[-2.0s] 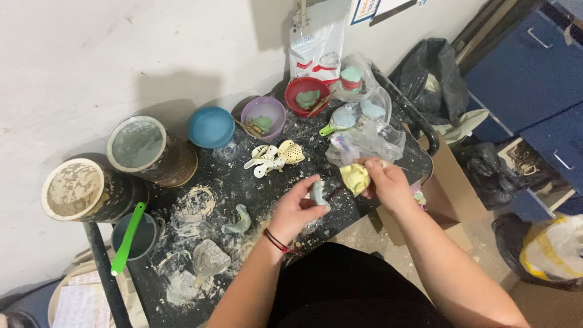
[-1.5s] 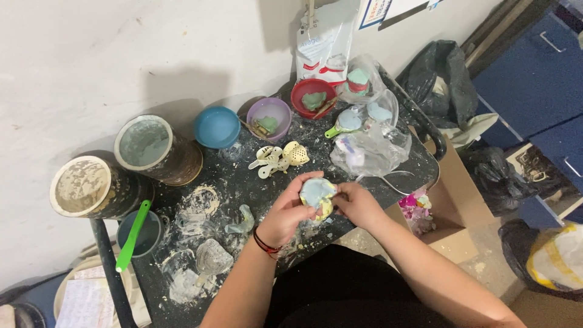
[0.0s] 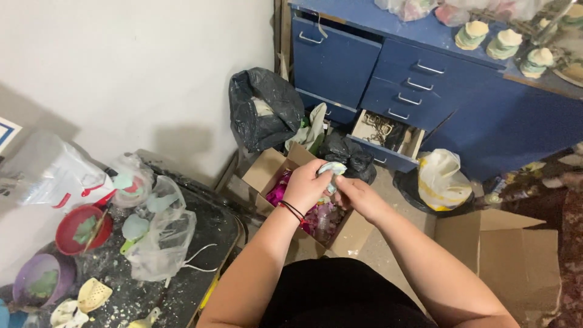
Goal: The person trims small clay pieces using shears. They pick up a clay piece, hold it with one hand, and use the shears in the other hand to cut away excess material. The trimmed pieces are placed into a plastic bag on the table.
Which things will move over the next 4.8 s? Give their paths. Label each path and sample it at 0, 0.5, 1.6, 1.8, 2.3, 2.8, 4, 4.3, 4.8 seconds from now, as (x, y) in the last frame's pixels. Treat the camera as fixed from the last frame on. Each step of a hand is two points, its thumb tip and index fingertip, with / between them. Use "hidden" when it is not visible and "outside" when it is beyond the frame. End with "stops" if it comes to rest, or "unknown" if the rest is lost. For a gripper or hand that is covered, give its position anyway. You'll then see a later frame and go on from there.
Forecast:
rounded pale blue dental cast: (332, 170) (321, 154) (307, 149) (305, 147) (310, 150) (308, 151) (315, 186) (256, 252) outside
left hand: (329, 172)/(331, 167) (318, 153)/(317, 153) (312, 148)/(308, 146) (308, 146)/(305, 144) (314, 148)/(311, 146) (312, 159)/(314, 148) (311, 191)/(312, 175) (262, 255)/(258, 241) outside
right hand: (333, 177)/(334, 200) (319, 166)/(323, 185) (317, 156)/(312, 173) (320, 167)/(320, 165) (320, 158)/(324, 171) (314, 154)/(321, 150) (348, 167)/(345, 152) (289, 205)/(310, 206) (169, 281)/(162, 282)

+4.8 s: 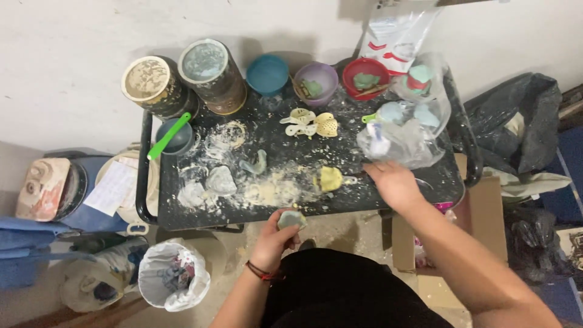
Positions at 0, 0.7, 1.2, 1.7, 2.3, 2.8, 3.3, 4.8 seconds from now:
rounded pale blue dental cast: (291, 220) (355, 197) (557, 250) outside outside outside outside outside
thin metal knife: (359, 172) (465, 202) outside outside outside outside outside outside
left hand: (297, 226)/(295, 212) (362, 197)/(359, 187) (569, 258)/(574, 247) outside outside outside outside outside
right hand: (372, 172)/(365, 166) (454, 221)/(458, 211) outside outside outside outside outside outside

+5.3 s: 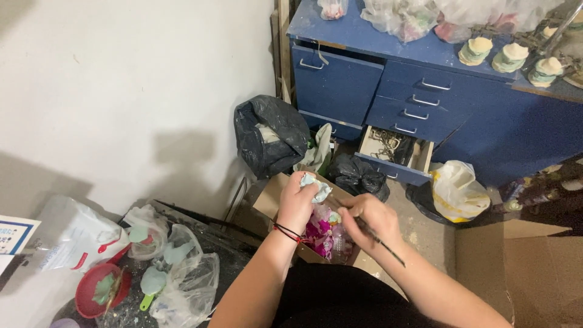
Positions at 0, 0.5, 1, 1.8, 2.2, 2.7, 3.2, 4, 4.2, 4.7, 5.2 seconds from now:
rounded pale blue dental cast: (315, 187) (323, 191) (339, 203) outside outside outside outside (337, 223) (337, 216) (335, 220) outside
thin metal knife: (369, 231) (384, 201) (387, 193) outside outside stops
metal shears: (218, 309) (218, 309) (218, 309) (218, 309) (218, 309) (236, 296) (328, 288) (377, 234) (376, 233) (377, 212) (272, 292)
left hand: (315, 184)/(313, 177) (323, 189)/(320, 182) (337, 199)/(334, 189) outside outside outside outside/(269, 317) (341, 221)/(333, 213) (338, 212)/(331, 206) (340, 221)/(329, 204) outside/(242, 318)
right hand: (340, 210)/(347, 217) (367, 188)/(364, 192) (360, 199)/(356, 212) (261, 327)/(247, 314) outside (264, 303)/(248, 291) (343, 317)/(322, 308) (388, 269)/(357, 240) (387, 268)/(357, 240) (381, 241)/(363, 215) (284, 303)/(292, 292)

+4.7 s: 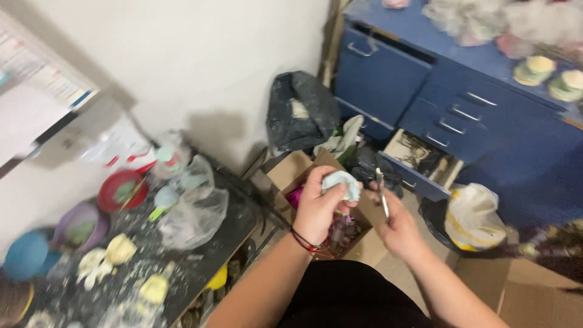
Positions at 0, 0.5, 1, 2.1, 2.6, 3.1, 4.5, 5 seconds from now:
rounded pale blue dental cast: (341, 185) (234, 265) outside hidden hidden hidden hidden hidden
metal shears: (383, 194) (265, 241) (219, 241) (218, 236) stops
clear plastic bag: (193, 219) (193, 219) (193, 219) outside outside outside outside outside
white paper note: (178, 227) (178, 227) (178, 227) hidden hidden hidden outside outside
left hand: (345, 186)/(339, 170) (238, 271)/(233, 250) outside outside outside outside outside outside
right hand: (379, 223)/(368, 194) (272, 254)/(282, 248) (214, 236)/(229, 236) outside outside/(132, 323) outside outside outside

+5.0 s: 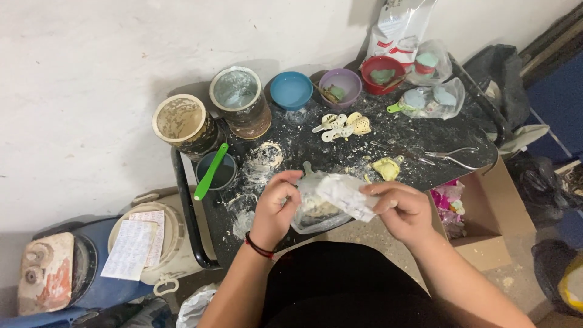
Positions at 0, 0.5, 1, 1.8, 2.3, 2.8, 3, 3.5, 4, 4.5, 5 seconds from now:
clear plastic bag: (319, 206) (321, 197) (323, 206) (318, 198) (318, 199) (314, 197) (344, 211) outside outside outside outside
left hand: (293, 195)/(300, 202) (305, 222)/(310, 200) (310, 238)/(317, 204) (302, 230)/(297, 195) (307, 221)/(299, 191) (288, 213)/(297, 203) (302, 204)/(314, 193) outside outside outside outside
right hand: (378, 203)/(377, 212) (340, 224)/(332, 222) (303, 171)/(304, 161) (340, 178)/(339, 172) (338, 185)/(334, 177) (327, 221)/(335, 201) (357, 234)/(360, 230) outside outside outside outside

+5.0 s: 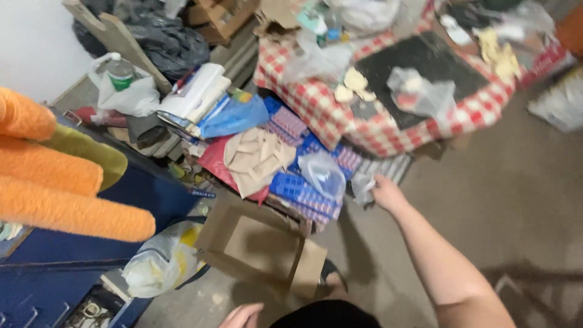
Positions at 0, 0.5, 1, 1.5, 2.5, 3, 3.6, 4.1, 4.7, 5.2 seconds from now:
clear plastic bag: (363, 189) (325, 161) (321, 167) hidden hidden hidden hidden hidden hidden hidden
left hand: (256, 315)/(265, 304) (275, 316)/(272, 309) outside outside outside outside outside outside outside outside
right hand: (370, 186)/(370, 186) (339, 170)/(332, 167) (288, 225)/(282, 231) outside outside unknown

